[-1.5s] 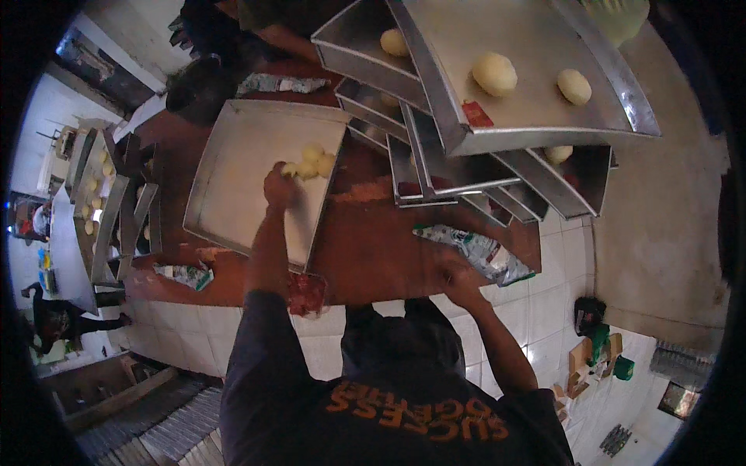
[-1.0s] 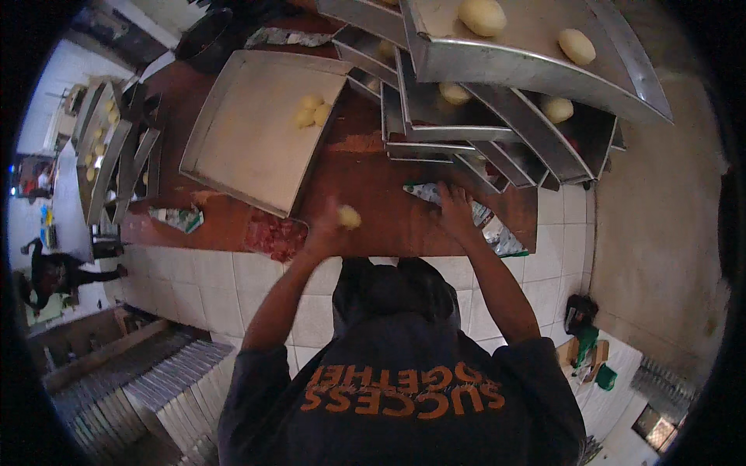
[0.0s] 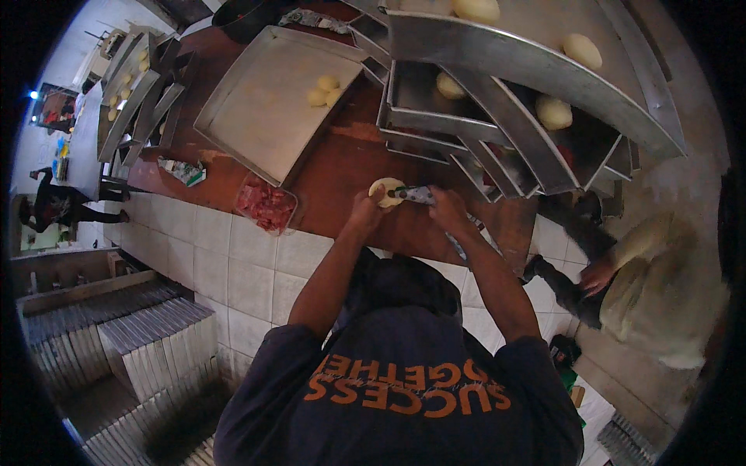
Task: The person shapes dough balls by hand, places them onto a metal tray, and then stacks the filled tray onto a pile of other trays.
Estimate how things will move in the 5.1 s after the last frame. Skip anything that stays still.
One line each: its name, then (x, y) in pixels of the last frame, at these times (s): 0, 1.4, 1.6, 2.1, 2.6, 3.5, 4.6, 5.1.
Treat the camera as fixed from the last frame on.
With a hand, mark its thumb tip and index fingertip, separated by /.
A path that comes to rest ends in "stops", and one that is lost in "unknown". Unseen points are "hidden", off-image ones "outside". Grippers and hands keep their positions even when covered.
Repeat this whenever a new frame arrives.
pale dough ball: (386, 192) (318, 154) (301, 142) (327, 153) (409, 180) (410, 178) (379, 158) (391, 164)
silver and green filling pouch: (457, 218) (481, 243) stops
left hand: (381, 185)/(389, 186) (306, 152)/(310, 139) (297, 138)/(309, 137) (328, 150)/(344, 151) (405, 186)/(427, 183) (423, 183)/(431, 174) (366, 166)/(384, 158) (401, 173)/(406, 161)
right hand: (432, 208)/(430, 189) (318, 170)/(317, 153) (299, 157)/(295, 148) (335, 169)/(333, 153) (421, 206)/(425, 192) (426, 199)/(435, 189) (391, 182)/(388, 166) (406, 192)/(408, 180)

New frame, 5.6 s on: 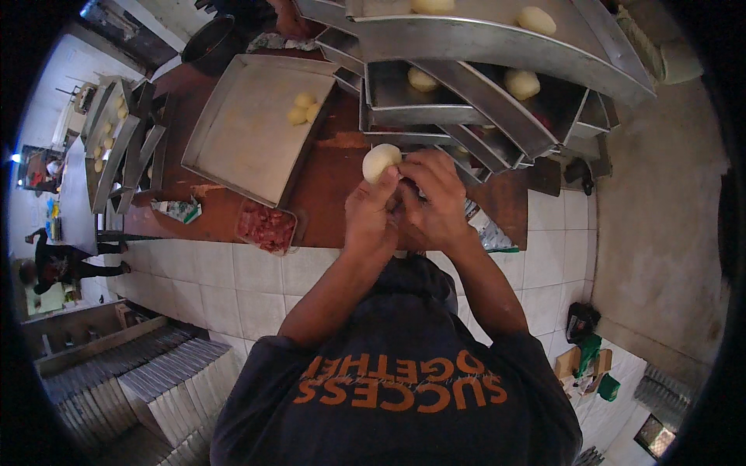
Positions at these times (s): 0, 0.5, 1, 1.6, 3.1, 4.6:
pale dough ball: (381, 163) (414, 193) (412, 193) (578, 152) (596, 53) (596, 53)
pale dough ball: (297, 115) (297, 115) (297, 115) (297, 115) (292, 115) (376, 214)
silver and green filling pouch: (485, 228) (485, 228) (485, 228) (485, 228) (485, 228) (453, 198)
left hand: (391, 171)/(394, 160) (404, 207)/(402, 173) (393, 203)/(403, 193) (328, 203)/(318, 183) (294, 126)/(295, 114) (374, 223)/(371, 218)
right hand: (402, 181)/(405, 170) (432, 178)/(425, 162) (443, 174)/(405, 172) (591, 170)/(567, 124) (362, 232)/(365, 223) (420, 199)/(423, 179)

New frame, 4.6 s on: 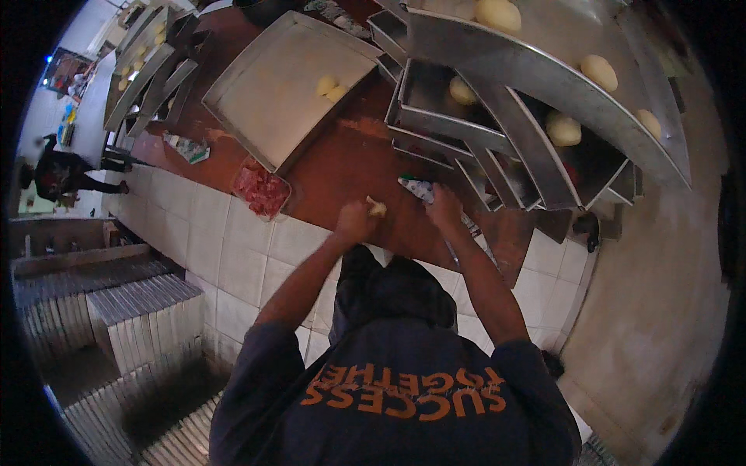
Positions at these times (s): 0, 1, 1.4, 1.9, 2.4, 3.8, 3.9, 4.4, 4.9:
pale dough ball: (377, 209) (370, 187) (389, 201) (339, 161) (313, 155) (440, 224) (447, 221) (398, 193) (360, 159)
silver and green filling pouch: (458, 214) (451, 224) (466, 237) stops
left hand: (372, 215)/(371, 210) (361, 182)/(372, 180) (370, 186)/(390, 188) (322, 152)/(352, 148) (321, 158)/(333, 154) (446, 218)/(450, 205) (446, 218)/(451, 204) (399, 186)/(408, 182) (372, 152)/(390, 156)
right hand: (426, 205)/(435, 186) (432, 205)/(431, 180) (398, 188)/(397, 178) (352, 167)/(353, 146) (330, 166)/(330, 151) (451, 227)/(456, 215) (449, 226)/(455, 215) (410, 205)/(416, 193) (383, 173)/(387, 166)

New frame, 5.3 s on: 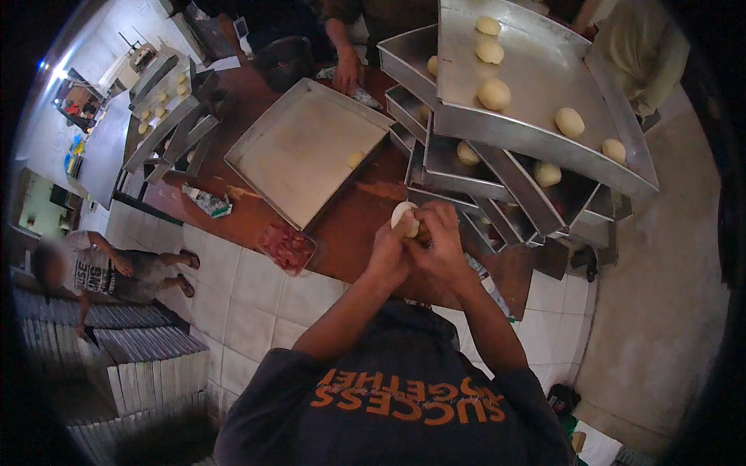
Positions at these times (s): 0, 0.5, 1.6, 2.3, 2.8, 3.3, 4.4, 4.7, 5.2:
pale dough ball: (404, 218) (412, 222) (422, 226) (469, 255) (455, 247) (393, 240) (556, 81) stops
left hand: (407, 213)/(421, 212) (419, 220)/(426, 216) (431, 237)/(431, 227) (455, 257)/(471, 251) (442, 249)/(439, 226) (387, 244)/(375, 220) (352, 219)/(355, 200) (402, 376)/(483, 344) (561, 417)/(585, 404)
right hand: (417, 229)/(421, 219) (424, 231)/(429, 220) (438, 245)/(441, 235) (493, 237)/(464, 235) (474, 240)/(450, 226) (406, 229)/(389, 223) (566, 85)/(557, 74) (585, 42)/(583, 22) (437, 314)/(428, 300)

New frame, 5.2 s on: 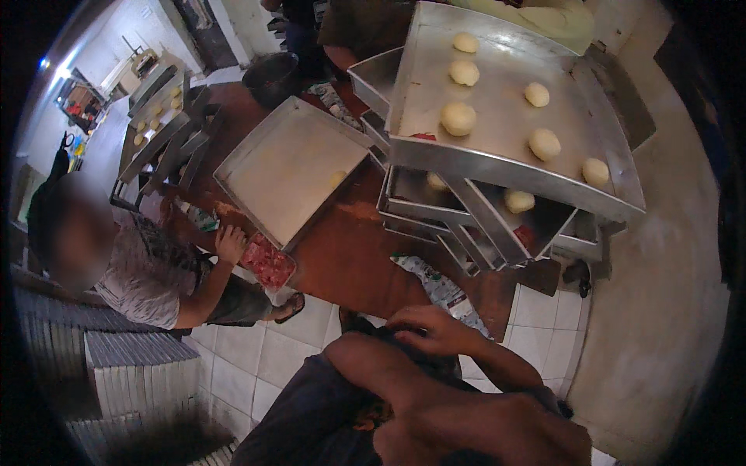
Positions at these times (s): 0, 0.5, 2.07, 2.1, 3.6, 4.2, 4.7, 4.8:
pale dough ball: (337, 179) (337, 179) (380, 267) (378, 268) (366, 257) (351, 246) (357, 251) (358, 247)
left hand: (490, 460)/(524, 449) (296, 259)/(311, 250) (377, 262)/(382, 264) (377, 263)/(381, 264) (374, 255)/(365, 242) (370, 245)/(375, 240) (369, 249)/(378, 244) (360, 247)/(373, 243)
right hand: (401, 339)/(392, 325) (349, 307)/(346, 296) (419, 279)/(422, 258) (418, 279)/(421, 257) (369, 263)/(376, 255) (368, 251)/(368, 244) (374, 257)/(375, 244) (371, 258)/(372, 246)

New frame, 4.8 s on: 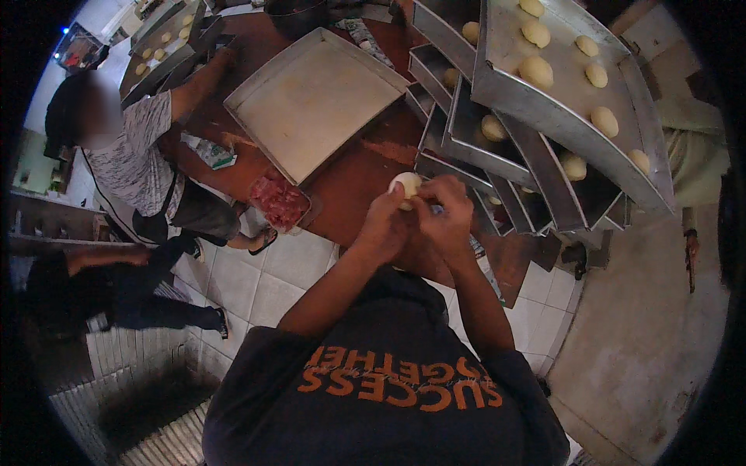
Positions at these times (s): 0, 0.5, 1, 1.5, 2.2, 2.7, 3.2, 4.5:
pale dough ball: (406, 188) (397, 195) (437, 194) (440, 199) (472, 226) (500, 252) (520, 263) (547, 276)
left hand: (406, 187)/(418, 185) (411, 195)/(419, 189) (441, 197)/(448, 190) (445, 201)/(452, 200) (477, 230)/(478, 227) (506, 263)/(504, 251) (521, 277)/(519, 257) (487, 267)/(488, 240)
right hand: (415, 202)/(420, 189) (415, 208)/(420, 196) (444, 208)/(449, 196) (453, 216)/(455, 208) (481, 242)/(488, 235) (505, 270)/(517, 262) (518, 284)/(529, 281) (555, 280)/(541, 262)

